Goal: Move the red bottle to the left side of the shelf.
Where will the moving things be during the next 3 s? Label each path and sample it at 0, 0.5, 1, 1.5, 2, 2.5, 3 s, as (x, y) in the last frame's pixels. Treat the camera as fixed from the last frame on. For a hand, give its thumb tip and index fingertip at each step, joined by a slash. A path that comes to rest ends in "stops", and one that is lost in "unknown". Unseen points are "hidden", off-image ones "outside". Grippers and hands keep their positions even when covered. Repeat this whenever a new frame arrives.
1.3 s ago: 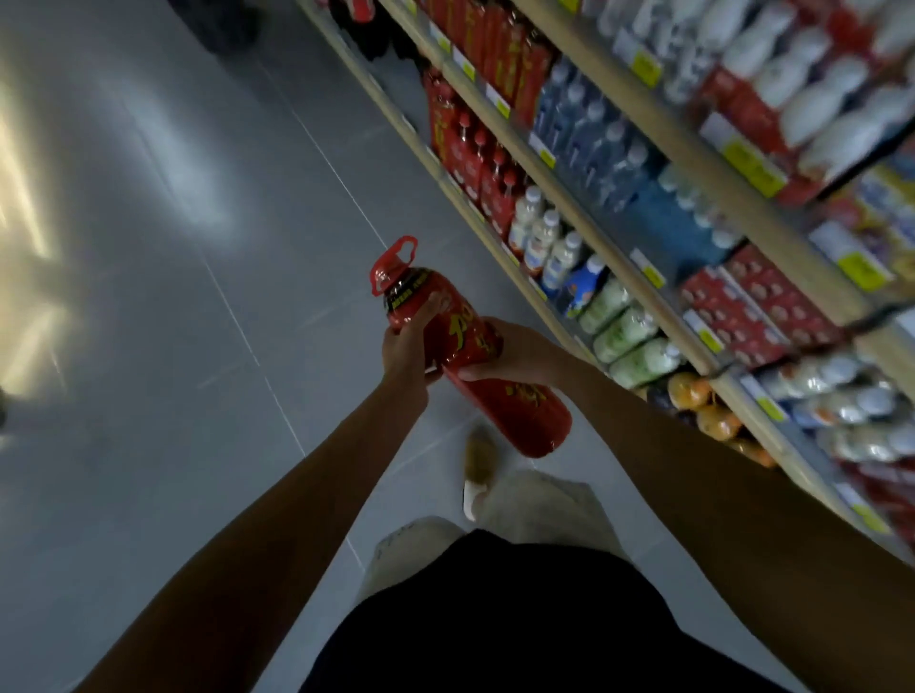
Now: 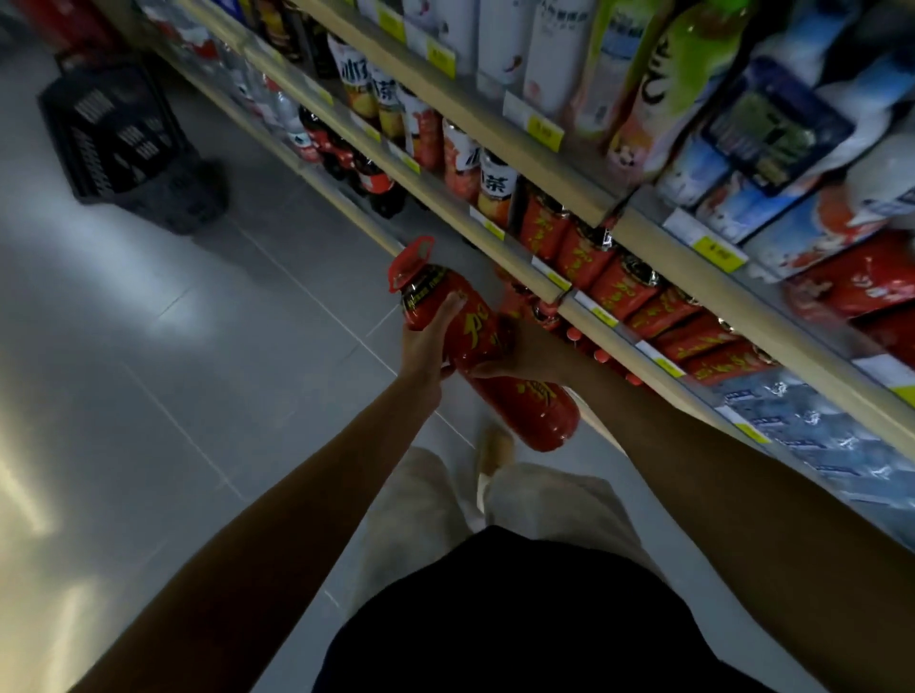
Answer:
large red tea bottle: (486, 351) (416, 278) (430, 300) (469, 282) (487, 265) (495, 266) (496, 263)
left hand: (462, 300)/(444, 305) (412, 237)/(408, 232) (438, 276)/(439, 271) (468, 280)/(475, 261) (480, 272)/(489, 242) (482, 276)/(493, 248) (477, 277)/(480, 260)
right hand: (473, 372)/(479, 327) (398, 291)/(424, 266) (415, 302)/(437, 292) (458, 279)/(479, 273) (474, 269)/(494, 264) (479, 272)/(497, 272) (475, 282)/(497, 279)

